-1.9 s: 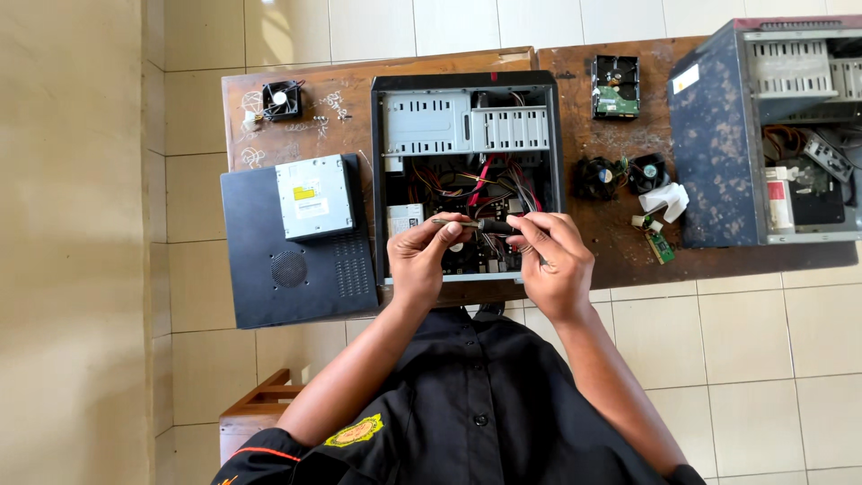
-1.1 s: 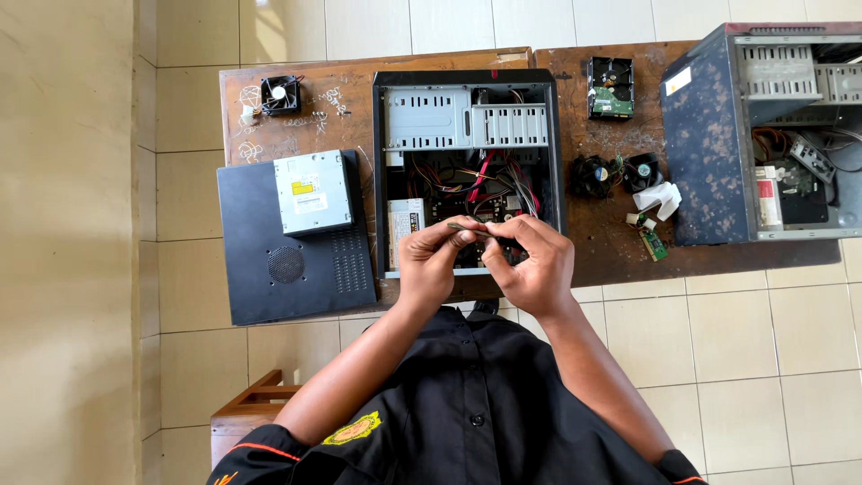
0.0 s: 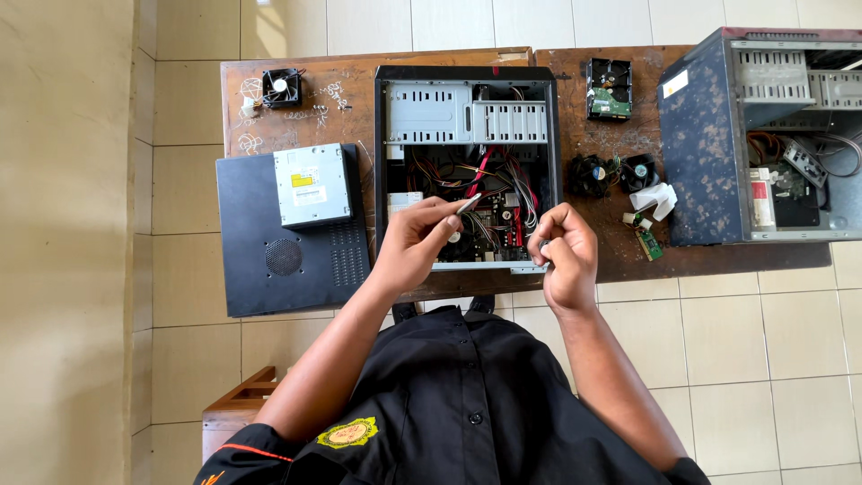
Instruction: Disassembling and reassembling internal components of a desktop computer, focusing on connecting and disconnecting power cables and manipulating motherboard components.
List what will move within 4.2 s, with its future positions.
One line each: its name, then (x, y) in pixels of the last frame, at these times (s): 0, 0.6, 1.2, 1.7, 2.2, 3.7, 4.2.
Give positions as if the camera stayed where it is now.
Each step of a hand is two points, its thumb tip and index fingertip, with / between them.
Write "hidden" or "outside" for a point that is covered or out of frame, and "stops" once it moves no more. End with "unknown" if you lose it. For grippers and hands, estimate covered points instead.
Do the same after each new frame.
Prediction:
black-handled screwdriver: (545, 248) (522, 233) (514, 242) (512, 246) (509, 250) (529, 241) (534, 244)
metal screwdriver shaft bit: (466, 205) (474, 236) (462, 243) (467, 246) (476, 251) (503, 239) (512, 240)
left hand: (454, 214)/(469, 199) (456, 236)/(467, 228) (454, 253)/(460, 236) (459, 250)/(467, 242) (463, 249)/(477, 245) (489, 236)/(496, 237) (499, 235)/(509, 237)
right hand: (544, 245)/(542, 235) (499, 239)/(510, 225) (491, 246)/(497, 237) (490, 253)/(497, 242) (488, 254)/(493, 244) (520, 241)/(521, 245) (527, 240)/(523, 247)

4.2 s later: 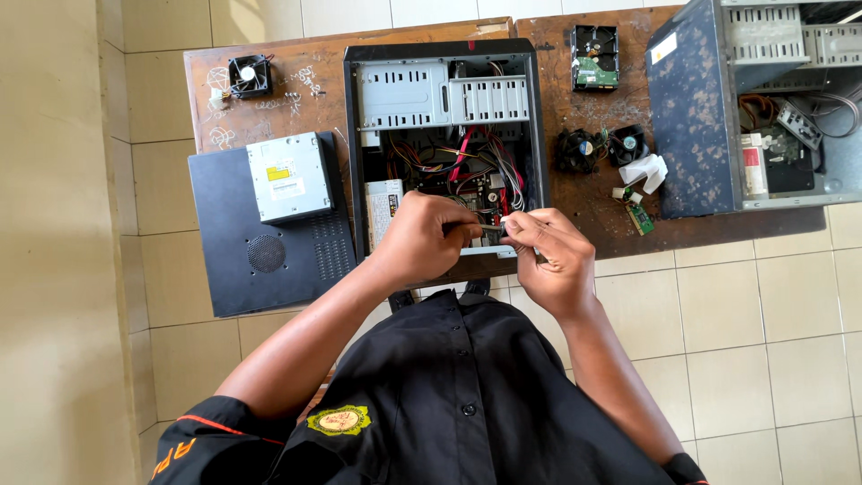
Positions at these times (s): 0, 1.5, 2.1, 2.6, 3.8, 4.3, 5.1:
black-handled screwdriver: (512, 230) (567, 211) (549, 178) (502, 187) hidden hidden hidden
metal screwdriver shaft bit: (489, 228) (558, 189) (519, 172) hidden hidden hidden hidden
left hand: (476, 223)/(487, 224) (480, 222)/(493, 199) (503, 229)/(498, 215) (521, 219)/(526, 227) (529, 219)/(510, 214) (525, 220)/(507, 208) (528, 221)/(504, 204)
right hand: (504, 228)/(501, 235) (565, 212)/(566, 199) (544, 174)/(535, 169) (500, 163)/(506, 175) (494, 172)/(498, 178) stops

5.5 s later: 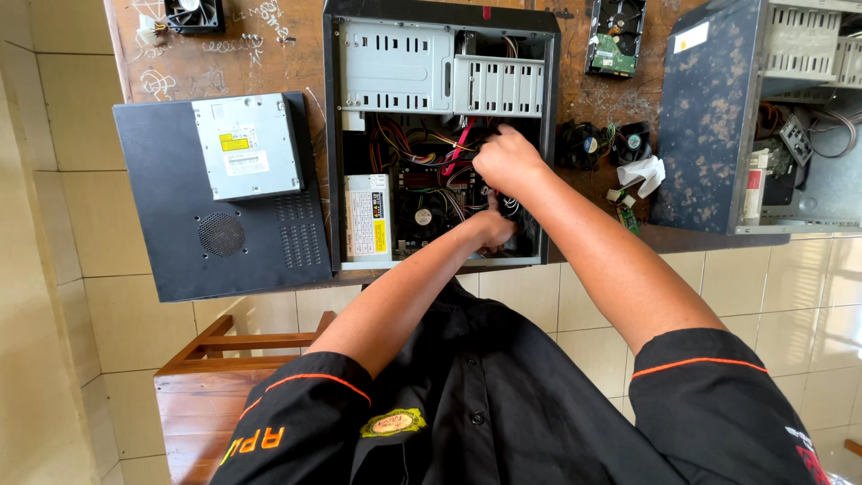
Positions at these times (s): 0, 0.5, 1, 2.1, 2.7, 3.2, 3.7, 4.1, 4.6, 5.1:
left hand: (516, 226)/(492, 200) (516, 228)/(491, 199) (516, 230)/(489, 199) (516, 225)/(488, 197) (523, 224)/(493, 203) (524, 231)/(490, 201) (526, 233)/(490, 200) (524, 230)/(491, 200) (485, 229)/(466, 197) (482, 225)/(474, 198)
right hand: (487, 165)/(490, 172) (487, 161)/(492, 169) (486, 161)/(491, 170) (487, 163)/(492, 176) (491, 171)/(493, 176) (493, 175)/(498, 184) (492, 175)/(501, 186) (494, 180)/(501, 185) (499, 178)/(502, 184) (496, 188)/(501, 183)

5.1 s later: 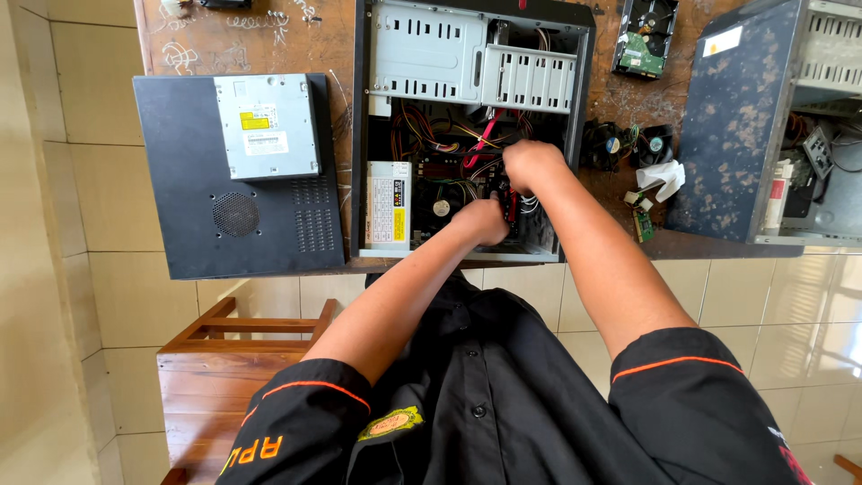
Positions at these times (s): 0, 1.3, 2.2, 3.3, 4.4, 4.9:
black-handled screwdriver: hidden (535, 145) (536, 163) hidden (517, 173) (510, 169)
metal screwdriver shaft bit: hidden (517, 128) (515, 153) hidden hidden hidden
left hand: (497, 219)/(491, 192) (518, 221)/(507, 184) (521, 223)/(511, 185) (520, 222)/(509, 218) (523, 218)/(508, 212) (522, 221)/(505, 210)
right hand: (515, 182)/(520, 177) (531, 143)/(525, 132) (530, 165)/(521, 156) (498, 168)/(501, 178) (522, 173)/(516, 172) (519, 177)/(514, 171)

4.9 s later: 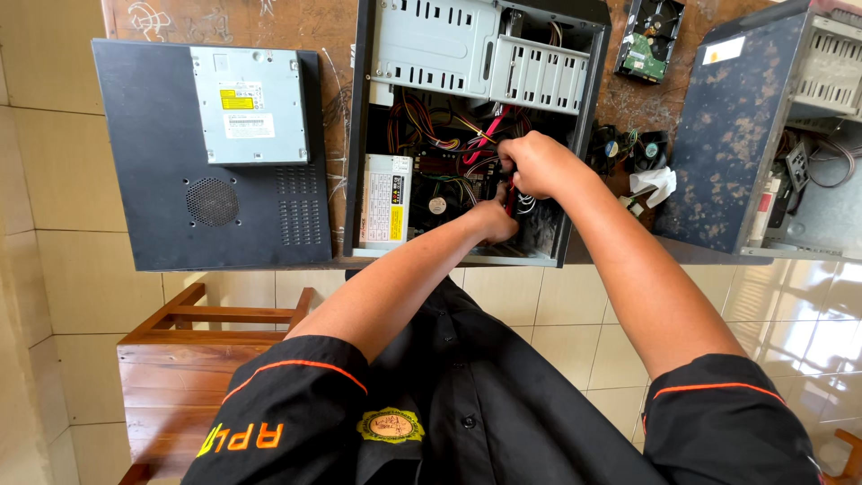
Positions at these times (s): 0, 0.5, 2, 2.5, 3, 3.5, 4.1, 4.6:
left hand: (519, 225)/(500, 211) (518, 227)/(501, 202) (514, 229)/(497, 205) (510, 228)/(499, 191) (508, 232)/(495, 202) (517, 228)/(498, 206) (511, 229)/(500, 193) (519, 237)/(502, 211)
right hand: (516, 178)/(512, 172) (508, 155)/(528, 124) (504, 159)/(527, 119) (506, 150)/(519, 144) (503, 153)/(513, 147) (495, 148)/(506, 146) (496, 153)/(509, 131) (491, 158)/(503, 133)

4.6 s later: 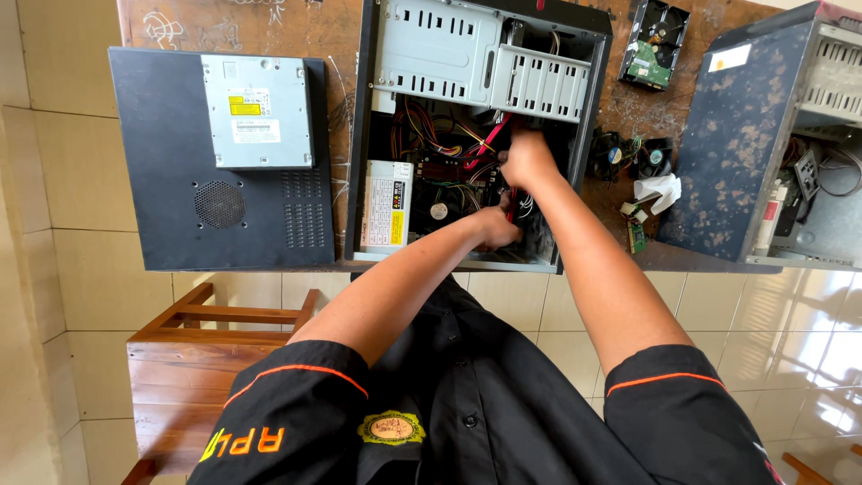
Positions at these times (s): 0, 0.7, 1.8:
left hand: (525, 239)/(509, 213) (521, 235)/(503, 198) (495, 192)/(494, 198)
right hand: (498, 160)/(510, 136) (501, 154)/(514, 143) (554, 172)/(576, 156)

